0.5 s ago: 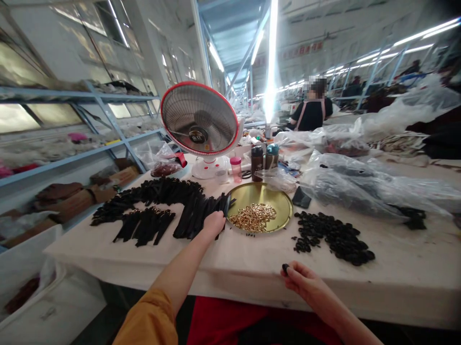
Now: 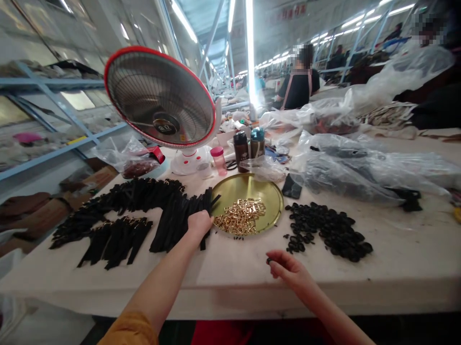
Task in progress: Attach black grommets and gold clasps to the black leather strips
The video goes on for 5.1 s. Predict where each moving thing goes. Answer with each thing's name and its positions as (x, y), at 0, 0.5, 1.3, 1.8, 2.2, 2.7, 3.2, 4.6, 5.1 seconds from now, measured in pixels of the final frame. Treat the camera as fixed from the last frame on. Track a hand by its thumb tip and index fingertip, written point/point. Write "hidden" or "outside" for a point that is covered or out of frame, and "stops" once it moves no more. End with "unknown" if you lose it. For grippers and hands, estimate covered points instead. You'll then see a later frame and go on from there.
black leather strip: hidden hidden (236, 276) (245, 305) (249, 311) (253, 287) (252, 284) (256, 272) (229, 262)
black ring grommet: (269, 261) (270, 253) (270, 254) (268, 256) (267, 259) (269, 256) (271, 270) hidden hidden
left hand: (211, 216)/(205, 217) (195, 213)/(191, 215) (245, 257)/(251, 254) (255, 281)/(260, 271) (259, 287)/(264, 275) (258, 285)/(265, 275) (256, 281)/(260, 289) (253, 275)/(254, 258) (232, 259)/(235, 264)
right hand: (270, 264)/(268, 257) (271, 256)/(269, 254) (269, 254)/(271, 253) (268, 255)/(271, 253) (266, 259)/(269, 256) (271, 258)/(272, 253) (272, 273)/(271, 266) (257, 274)/(255, 272) (253, 225)/(253, 226)

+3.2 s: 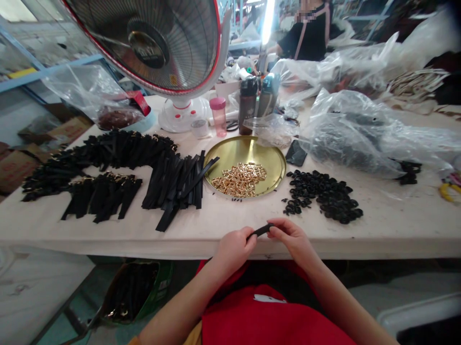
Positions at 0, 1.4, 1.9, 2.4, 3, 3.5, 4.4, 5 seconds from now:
black leather strip: (249, 239) (255, 228) (229, 220) (230, 221) (245, 245) (239, 248) (245, 235) (251, 242)
gold clasp: hidden hidden hidden (253, 197) (258, 225) (254, 230) (258, 235) (260, 235)
left hand: (255, 236)/(256, 242) (253, 231)/(254, 216) (232, 217)/(234, 222) (246, 205)/(245, 208) (255, 223)/(259, 227) (258, 233)/(256, 229) (255, 235)/(256, 234) (260, 243)/(262, 250)
right hand: (271, 230)/(268, 224) (257, 230)/(253, 229) (252, 187)/(252, 189) (257, 198)/(260, 203) (264, 223)/(262, 225) (259, 236)/(258, 239) (257, 240)/(256, 231) (263, 236)/(263, 232)

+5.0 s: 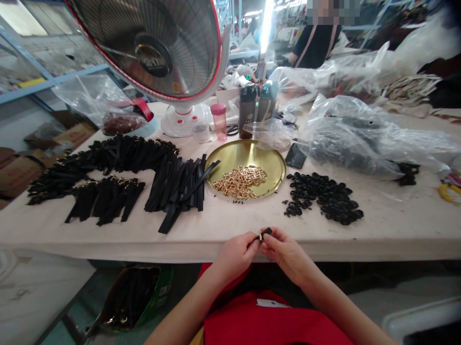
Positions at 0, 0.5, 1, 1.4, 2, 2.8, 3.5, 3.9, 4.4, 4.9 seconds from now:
black leather strip: (252, 242) (256, 244) (261, 239) (260, 240) (265, 232) (256, 233) (258, 230) (261, 229) (257, 235) (257, 242)
gold clasp: (261, 236) (265, 233) (265, 243) (263, 237) hidden hidden hidden (265, 226) (262, 230) (279, 230)
black ring grommet: hidden hidden hidden hidden hidden hidden (274, 220) (273, 223) (269, 233) hidden
left hand: (261, 243)/(263, 251) (262, 244)/(262, 248) (263, 243)/(262, 251) (264, 242)/(263, 252) (271, 234)/(274, 229) (262, 234)/(261, 236) (265, 228)/(264, 238) (267, 231)/(270, 225) (264, 235)/(260, 229) (265, 244)/(261, 244)
right hand: (265, 236)/(264, 233) (268, 235)/(270, 237) (270, 235)/(269, 240) (269, 237)/(272, 241) (291, 218)/(286, 219) (299, 203)/(298, 205) (276, 218)/(277, 222) (275, 223)/(272, 220) (274, 230)/(269, 229) (275, 233)/(271, 236)

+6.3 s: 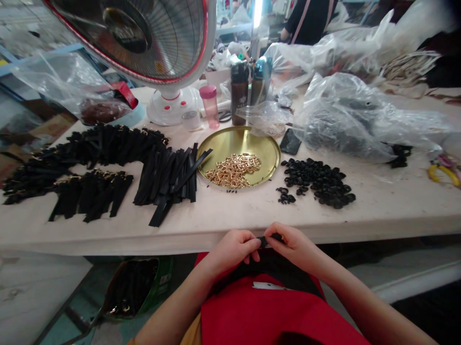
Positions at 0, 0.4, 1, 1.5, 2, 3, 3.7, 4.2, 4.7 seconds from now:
black leather strip: (261, 242) (264, 246) (259, 239) (265, 243) (259, 234) (236, 211) stops
gold clasp: hidden hidden (286, 234) (288, 240) (278, 224) (264, 201) stops
black ring grommet: hidden hidden (265, 238) (266, 235) (266, 233) (258, 201) stops
black leather strip: (190, 171) (190, 171) (190, 171) (190, 171) (190, 171) (227, 173) (263, 243) (256, 237) (241, 209)
left hand: (260, 243)/(258, 254) (259, 248)/(260, 260) (262, 245)/(257, 255) (267, 247)/(262, 259) (265, 241)/(263, 249) (208, 186)/(209, 183) (267, 228)/(267, 223) (263, 224)/(260, 220) (237, 205)/(232, 206)
right hand: (268, 240)/(267, 242) (273, 244)/(272, 247) (270, 234)/(270, 236) (270, 240)/(264, 237) (269, 226)/(262, 222) (271, 197)/(270, 190) (309, 183)/(307, 181) (308, 183)/(311, 183) (290, 210)/(284, 204)

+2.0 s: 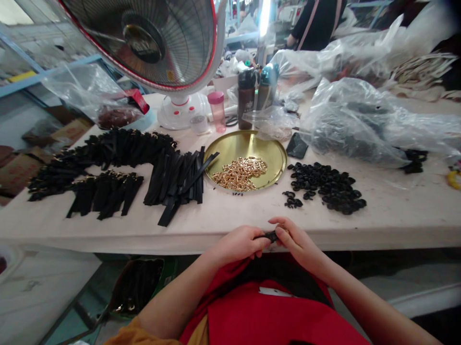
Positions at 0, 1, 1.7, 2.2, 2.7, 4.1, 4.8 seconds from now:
black leather strip: (265, 237) (242, 213) stops
gold clasp: (284, 227) (270, 204) stops
black ring grommet: (272, 236) (263, 204) stops
black leather strip: (197, 173) (233, 176) (269, 245) (262, 239) (247, 211) (269, 241) (260, 224)
black ring grommet: hidden hidden hidden hidden (293, 215) (275, 238) hidden
left hand: (271, 243)/(269, 252) (215, 188)/(215, 185) (273, 231)/(273, 226) (269, 226)/(266, 223) (243, 207)/(238, 208) (270, 244)/(267, 255) (258, 232)/(258, 213)
right hand: (275, 229)/(268, 225) (277, 200)/(275, 192) (316, 186)/(314, 185) (315, 186)/(318, 187) (296, 213)/(290, 207) (281, 238)/(271, 232) (263, 226)/(261, 230)

